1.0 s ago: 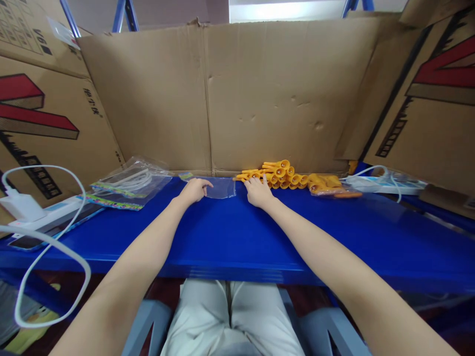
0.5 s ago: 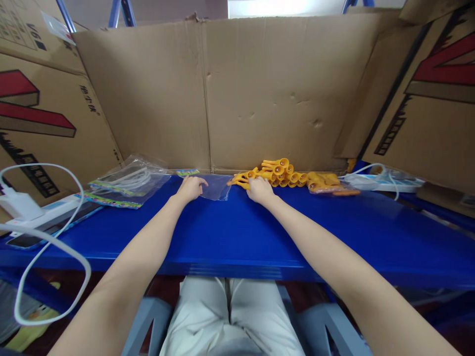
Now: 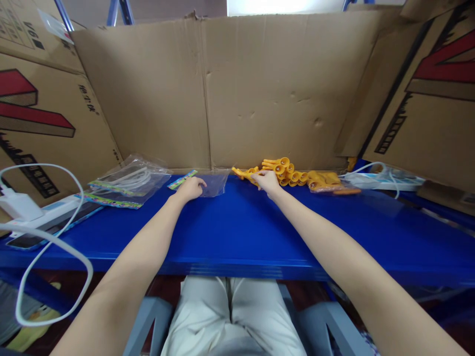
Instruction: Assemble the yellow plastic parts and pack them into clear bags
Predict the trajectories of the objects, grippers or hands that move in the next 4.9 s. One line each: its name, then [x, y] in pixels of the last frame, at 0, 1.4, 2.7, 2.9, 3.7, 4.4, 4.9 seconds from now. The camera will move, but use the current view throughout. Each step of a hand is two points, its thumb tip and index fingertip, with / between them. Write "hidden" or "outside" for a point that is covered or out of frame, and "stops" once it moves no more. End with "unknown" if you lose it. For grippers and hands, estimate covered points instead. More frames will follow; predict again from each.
clear plastic bag with colorful header: [203, 183] [196, 182] [215, 186] [215, 187] [215, 187] [210, 188] [206, 187]
yellow plastic horn part: [248, 176] [237, 190] [219, 191] [211, 194] [204, 192] [199, 193] [195, 193]
yellow plastic horn part: hidden hidden hidden hidden hidden [246, 182] [251, 172]
left hand: [198, 189]/[206, 187] [214, 193]/[214, 193] [194, 177]/[194, 182] [193, 176]/[193, 181] [192, 174]/[198, 177] [191, 185]/[191, 183] [187, 189]/[191, 185]
right hand: [251, 176]/[252, 178] [245, 195]/[243, 194] [230, 197]/[228, 188] [226, 200]/[223, 192] [227, 190]/[222, 188] [253, 189]/[252, 187] [258, 173]/[257, 168]

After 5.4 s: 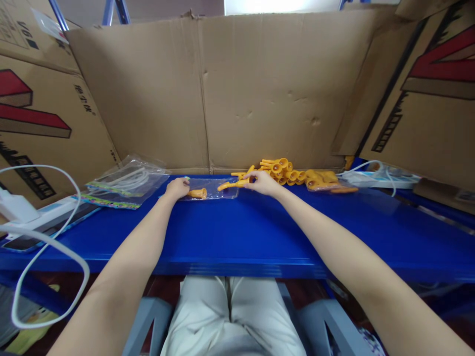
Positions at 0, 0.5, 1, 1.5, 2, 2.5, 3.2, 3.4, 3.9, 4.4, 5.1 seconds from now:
clear plastic bag with colorful header: [208, 189] [212, 192] [216, 192] [216, 193] [218, 193] [222, 194] [223, 194] [222, 194] [220, 193] [206, 186] [207, 187]
yellow plastic horn part: [194, 193] [201, 197] [202, 197] [203, 197] [207, 198] [208, 198] [208, 198] [211, 200] [203, 196] [196, 193] [198, 193]
yellow plastic horn part: [235, 184] [226, 191] [225, 191] [223, 191] [218, 187] [220, 185] [221, 186] [223, 185] [221, 184] [202, 181] [203, 181]
left hand: [186, 188]/[190, 185] [195, 184]/[196, 185] [197, 180]/[199, 186] [199, 179]/[201, 185] [204, 176]/[205, 184] [204, 177]/[206, 185] [208, 179]/[210, 183] [213, 186]/[214, 184] unknown
right hand: [244, 186]/[242, 181] [230, 197]/[229, 189] [233, 184]/[240, 193] [230, 200]/[229, 191] [230, 194]/[228, 187] [230, 197]/[226, 189] [226, 201]/[220, 199] [233, 192]/[226, 191] [232, 195]/[226, 194] [251, 181]/[246, 176] [247, 177]/[249, 172]

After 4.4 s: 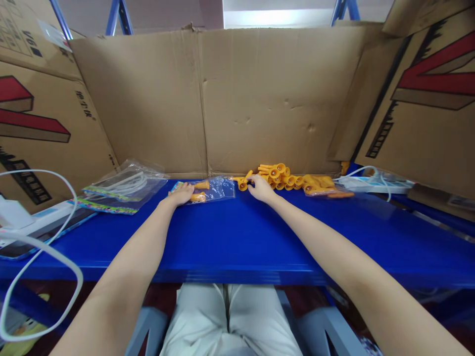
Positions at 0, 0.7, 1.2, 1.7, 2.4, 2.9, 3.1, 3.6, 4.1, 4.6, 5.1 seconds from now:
clear plastic bag with colorful header: [205, 191] [205, 192] [206, 192] [207, 193] [208, 194] [210, 195] [211, 196] stops
yellow plastic horn part: [195, 198] [197, 198] [197, 198] [198, 199] [199, 201] [199, 201] [200, 202] stops
yellow plastic horn part: [201, 186] [202, 186] [203, 186] [204, 187] [206, 188] [208, 188] [209, 189] [210, 192] stops
yellow plastic horn part: [247, 179] [243, 179] [251, 177] [262, 176] [240, 195] [239, 189] [234, 194] [232, 190] [231, 191] [230, 191] [221, 190]
left hand: [193, 185]/[192, 184] [194, 185]/[194, 183] [196, 186]/[195, 184] [199, 190]/[197, 186] stops
right hand: [250, 186]/[245, 181] [246, 183]/[248, 177] [256, 166]/[263, 166] [256, 163]/[260, 164] [247, 199]/[235, 183] [247, 193]/[248, 196] [244, 195]/[244, 195] [241, 192]/[243, 193] [241, 191]/[241, 192] [239, 192]/[240, 193] [234, 194]/[233, 192]

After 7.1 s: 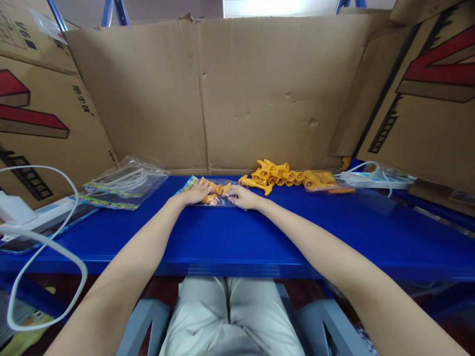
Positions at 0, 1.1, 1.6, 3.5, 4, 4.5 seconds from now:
yellow plastic horn part: [255, 184] [251, 182] [253, 178] [236, 189] [236, 189] [225, 193]
left hand: [211, 186]/[209, 180] [212, 186]/[212, 193] [210, 184]/[210, 192] [209, 177]/[212, 180] unknown
right hand: [229, 197]/[221, 198] [255, 186]/[252, 182] [257, 184]/[256, 182] [236, 189]/[234, 188] [236, 193]/[235, 191] [238, 187]/[236, 190]

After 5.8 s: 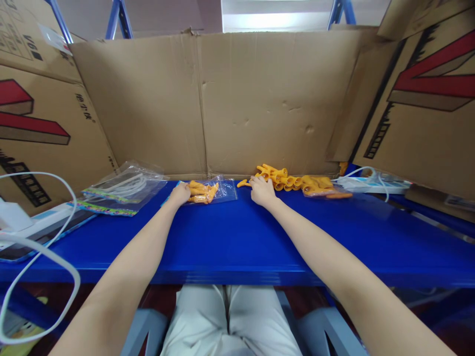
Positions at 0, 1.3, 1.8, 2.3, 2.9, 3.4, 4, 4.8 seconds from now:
clear plastic bag with colorful header: [207, 192] [206, 191] [209, 191] [214, 193] [216, 195] stops
yellow plastic horn part: [250, 183] [256, 175] [234, 193] [232, 190] [225, 194] stops
left hand: [196, 183]/[197, 186] [193, 184]/[195, 186] [190, 187]/[193, 186] [201, 187]/[203, 187] [205, 180]/[212, 186] unknown
right hand: [253, 190]/[247, 184] [253, 180]/[252, 179] [240, 184]/[239, 184] [241, 182]/[240, 181] [234, 194]/[227, 188] [237, 196]/[237, 197] [235, 194]/[240, 193] [240, 179]/[239, 191]

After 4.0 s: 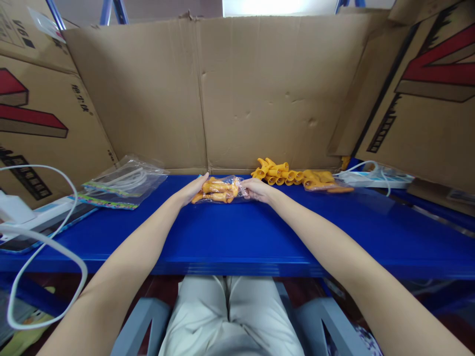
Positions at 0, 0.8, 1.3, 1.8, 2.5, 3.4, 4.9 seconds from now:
clear plastic bag with colorful header: [219, 190] [220, 189] [216, 189] [217, 190] [220, 195] [225, 200] [225, 214]
right hand: [236, 188]/[240, 187] [241, 173]/[240, 185] [232, 191]/[234, 193] [237, 189]/[239, 193] unknown

